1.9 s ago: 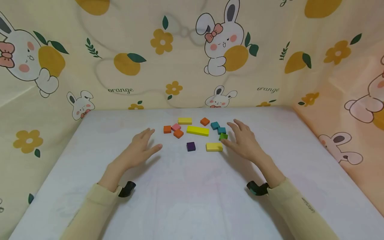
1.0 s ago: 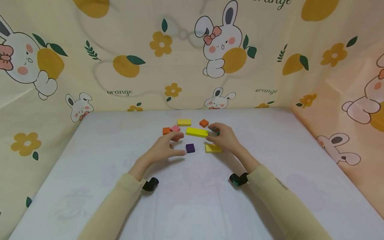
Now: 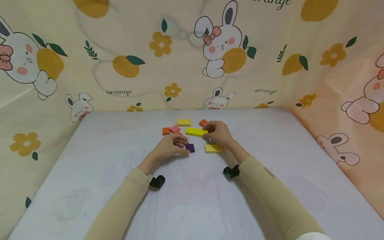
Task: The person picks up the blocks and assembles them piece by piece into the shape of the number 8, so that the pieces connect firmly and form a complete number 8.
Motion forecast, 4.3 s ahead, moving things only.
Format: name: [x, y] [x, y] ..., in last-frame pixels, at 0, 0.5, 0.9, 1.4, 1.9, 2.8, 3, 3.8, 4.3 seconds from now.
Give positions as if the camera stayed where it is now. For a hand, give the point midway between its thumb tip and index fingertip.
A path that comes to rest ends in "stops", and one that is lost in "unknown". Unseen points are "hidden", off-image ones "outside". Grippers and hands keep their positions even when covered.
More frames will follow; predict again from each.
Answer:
purple square block: [190, 148] [190, 148] [191, 148] [170, 147] [169, 152] stops
long bright yellow block: [197, 132] [197, 132] [197, 132] [196, 132] [196, 132] [196, 133] [197, 133] [191, 148] [185, 158]
left hand: [192, 145] [193, 147] [193, 147] [172, 148] [172, 152] stops
right hand: [206, 132] [207, 132] [207, 132] [207, 133] [207, 133] [207, 134] [207, 134] [203, 146] [197, 156]

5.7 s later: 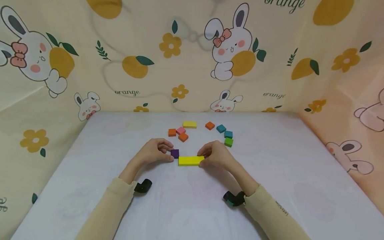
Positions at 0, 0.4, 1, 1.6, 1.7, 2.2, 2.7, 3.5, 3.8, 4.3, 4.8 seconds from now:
orange square block: [172, 133] [172, 133] [172, 133] [172, 133] [172, 133] [172, 133] [172, 133] [172, 132] [172, 133] [170, 134] [173, 156]
left hand: [177, 152] [177, 153] [177, 151] [172, 129] [172, 128] [172, 129] [172, 130] [173, 131] [173, 132] [171, 133] [174, 155]

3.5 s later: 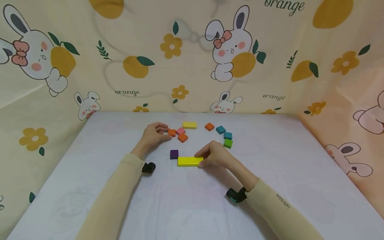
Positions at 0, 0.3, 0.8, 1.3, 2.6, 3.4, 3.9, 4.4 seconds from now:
orange square block: [172, 133] [172, 133] [169, 135] [173, 156] [174, 170] stops
left hand: [173, 131] [173, 132] [170, 134] [174, 155] [177, 168] stops

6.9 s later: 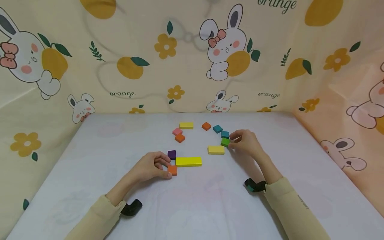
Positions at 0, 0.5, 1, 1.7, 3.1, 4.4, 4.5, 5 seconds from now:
green square block: [225, 142] [225, 142] [225, 142] [225, 139] [203, 152] stops
right hand: [232, 141] [231, 143] [231, 143] [230, 140] [209, 153] stops

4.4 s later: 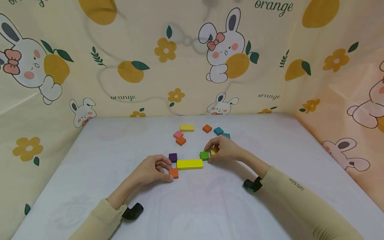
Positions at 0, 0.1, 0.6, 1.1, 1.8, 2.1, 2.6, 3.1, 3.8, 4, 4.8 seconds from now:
teal square block: [227, 135] [227, 135] [227, 135] [227, 135] [227, 135] [227, 135] [226, 137] [225, 137] [226, 138] [226, 136] [209, 150]
right hand: [210, 156] [210, 156] [212, 155] [213, 153] [227, 132] [231, 133] [232, 137] [230, 137] [231, 137] [231, 137] [215, 150]

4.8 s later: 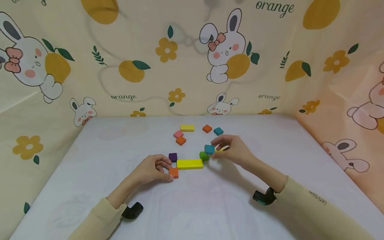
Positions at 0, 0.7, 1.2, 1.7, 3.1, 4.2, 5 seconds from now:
teal square block: [209, 149] [209, 168] [208, 171] stops
left hand: [176, 171] [176, 170] [176, 171] [176, 171] [176, 171] [174, 144] [183, 141]
right hand: [215, 150] [214, 169] stops

